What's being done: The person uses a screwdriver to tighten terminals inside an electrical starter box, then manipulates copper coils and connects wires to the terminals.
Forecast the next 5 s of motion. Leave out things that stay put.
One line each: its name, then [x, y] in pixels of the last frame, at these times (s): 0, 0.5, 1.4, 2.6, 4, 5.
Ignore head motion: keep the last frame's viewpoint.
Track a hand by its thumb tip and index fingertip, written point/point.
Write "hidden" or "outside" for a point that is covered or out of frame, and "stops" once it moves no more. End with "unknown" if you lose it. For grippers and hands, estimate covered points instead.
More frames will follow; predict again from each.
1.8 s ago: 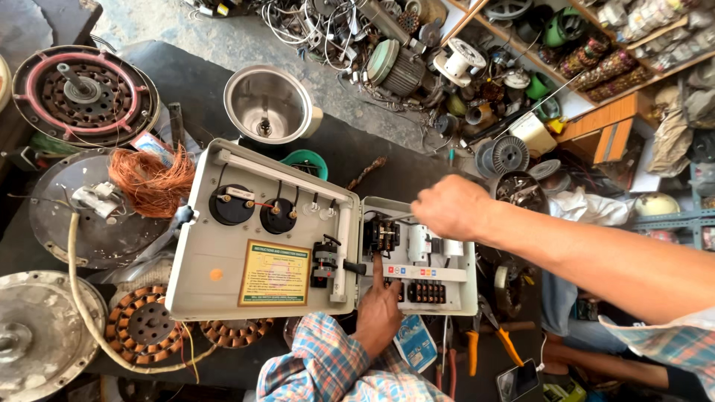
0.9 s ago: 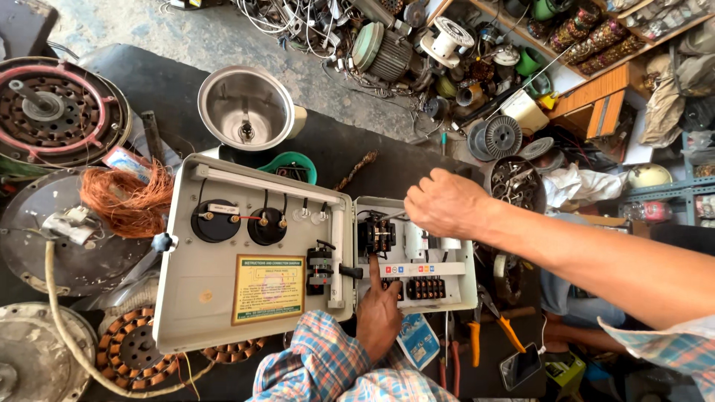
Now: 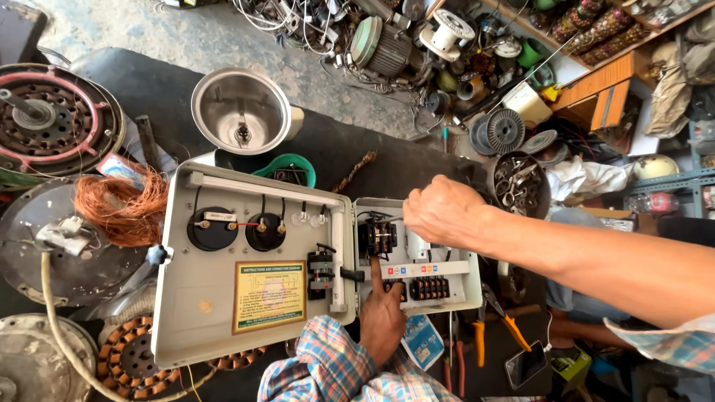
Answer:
short dark green screwdriver: [402, 217] [401, 218] [432, 234] [405, 224] [422, 220] [416, 217]
left hand: [395, 311]/[397, 294] [399, 318]/[399, 283] [398, 317]/[394, 280] [399, 315]/[397, 271] [397, 314]/[395, 281] [394, 315]/[392, 287]
right hand: [421, 217]/[433, 212] [420, 211]/[427, 206] [444, 245]/[448, 229] [423, 220]/[434, 219] [445, 219]/[447, 215] [439, 215]/[447, 212]

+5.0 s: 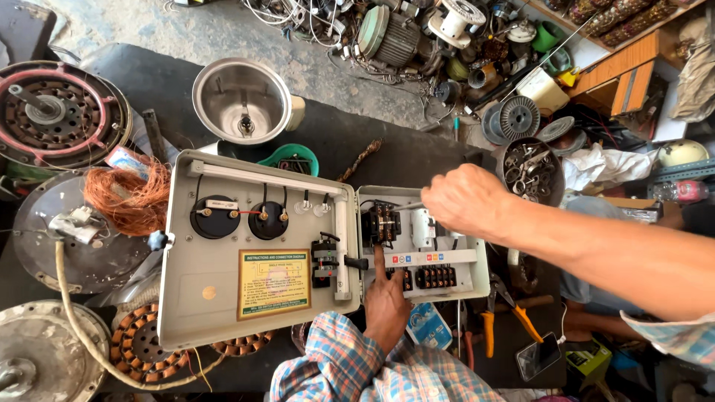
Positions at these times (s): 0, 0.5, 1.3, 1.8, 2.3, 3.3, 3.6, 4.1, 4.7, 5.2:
short dark green screwdriver: [418, 205] [418, 207] [434, 216] [442, 247] [435, 239] [434, 235] [436, 242] [427, 237] [420, 239] [410, 237]
right hand: [441, 202]/[449, 199] [432, 206]/[443, 201] [448, 220]/[458, 207] [467, 261]/[457, 243] [463, 247]/[449, 237] [457, 235]/[445, 227] [459, 247]/[450, 244] [462, 238]/[445, 236] [446, 255]/[440, 250] [440, 254]/[431, 236]

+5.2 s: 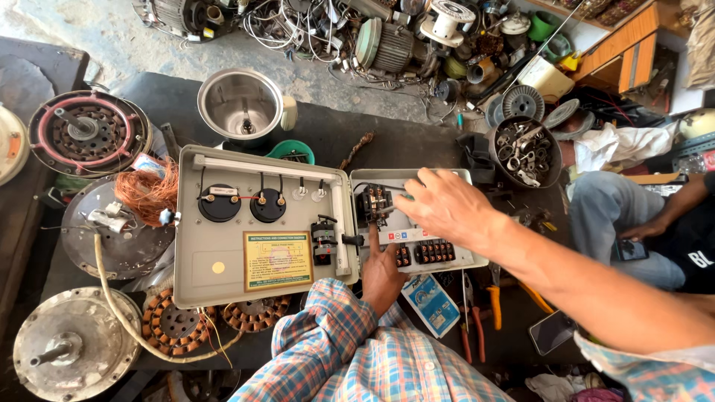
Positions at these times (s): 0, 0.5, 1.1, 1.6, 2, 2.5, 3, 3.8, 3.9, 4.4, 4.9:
short dark green screwdriver: [394, 208] [388, 199] [435, 218] [416, 222] [409, 222] [395, 224] [407, 223] [425, 298] stops
long green-handled screwdriver: [464, 290] [464, 290] [464, 290] [464, 290] [464, 290] [464, 290] [464, 290] [455, 283] [453, 281] [523, 273] [544, 216]
left hand: [406, 279]/[396, 250] [406, 276]/[396, 244] [402, 271]/[399, 246] [395, 271]/[395, 252] [398, 274]/[394, 254] [399, 275]/[395, 252] [398, 274]/[397, 254] [391, 276]/[385, 258] stops
right hand: [420, 218]/[410, 202] [406, 200]/[409, 197] [462, 220]/[447, 210] [433, 228]/[421, 223] [421, 231]/[425, 231] [410, 231]/[417, 231] [424, 219]/[429, 222] [456, 304]/[466, 279] [459, 300]/[461, 270] [523, 316]/[520, 289] [544, 220]/[537, 210]

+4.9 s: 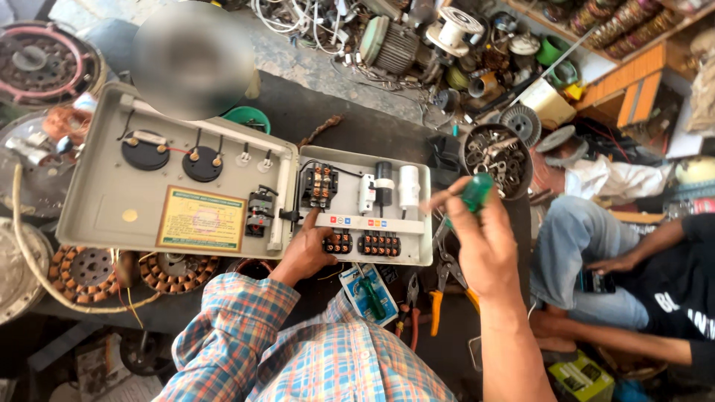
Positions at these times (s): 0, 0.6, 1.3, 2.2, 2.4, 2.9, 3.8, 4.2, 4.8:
long green-handled screwdriver: [465, 205] [348, 202] [334, 193] [347, 202] [346, 201] [340, 198] [337, 172] [337, 167] [342, 168]
right hand: [451, 202]/[451, 193] [352, 203]/[369, 191] [342, 198]/[341, 181] [349, 205]/[362, 182] [346, 205]/[360, 183] [340, 203]/[349, 182] [334, 177]/[340, 139] [335, 176]/[331, 140] [332, 168]/[334, 137]

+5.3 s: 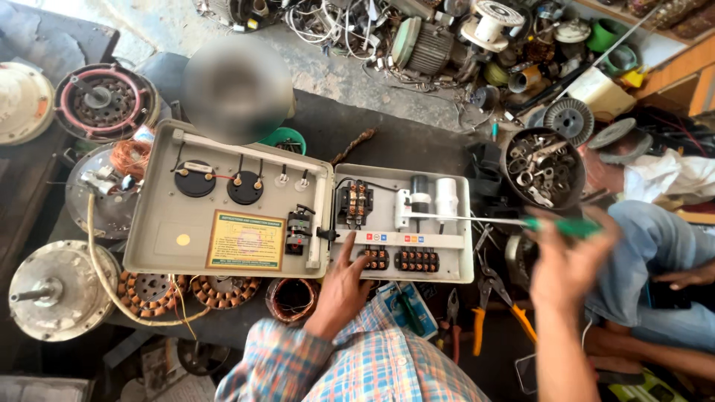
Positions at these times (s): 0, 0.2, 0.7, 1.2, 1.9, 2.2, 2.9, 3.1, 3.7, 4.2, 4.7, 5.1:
long green-handled screwdriver: [516, 222] [557, 271] [520, 276] [477, 283] stops
left hand: [366, 286]/[369, 259] [357, 303]/[358, 278] [466, 390]/[555, 373] outside outside outside [248, 323]/[251, 277] [270, 294]/[273, 251] [304, 103]/[304, 101] [290, 78]/[287, 77] [222, 121]/[210, 84] [160, 218]/[127, 173]
right hand: [546, 224]/[584, 214] [589, 293]/[619, 300] [442, 229]/[443, 218] [485, 221]/[477, 208] [528, 220]/[522, 212] [430, 203]/[431, 184] [396, 194]/[400, 185] [397, 188]/[399, 183] [227, 213]/[260, 169] [158, 330]/[146, 250] [285, 340]/[266, 300] [382, 315]/[376, 293]

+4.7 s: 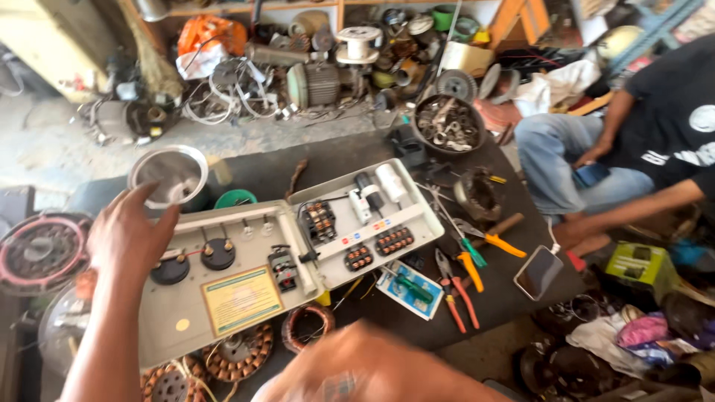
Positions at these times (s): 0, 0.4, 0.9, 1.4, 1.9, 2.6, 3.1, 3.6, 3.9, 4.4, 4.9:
grey hinged starter box lid: [218, 279] [217, 277] [219, 257] [236, 211] [235, 211] [212, 230] [207, 226] [212, 230] stops
black and grey contactor cover: hidden hidden hidden hidden hidden [414, 270] [404, 226] [345, 211] [321, 209] [319, 214] [324, 215]
left hand: [177, 208]/[153, 183] [155, 324]/[104, 299] [175, 321]/[110, 275] [221, 249]/[158, 194] [229, 261]/[153, 200] [181, 297]/[108, 240] [180, 298]/[111, 241] [191, 300]/[131, 244] stops
right hand: [319, 352]/[287, 328] [395, 306]/[381, 291] [380, 302]/[371, 287] [371, 310]/[373, 259] [413, 291]/[419, 266] [420, 281]/[425, 263] [405, 239]/[413, 215] [341, 225]/[334, 194] [328, 221]/[313, 194] [323, 225]/[307, 193] [332, 224]/[312, 195]

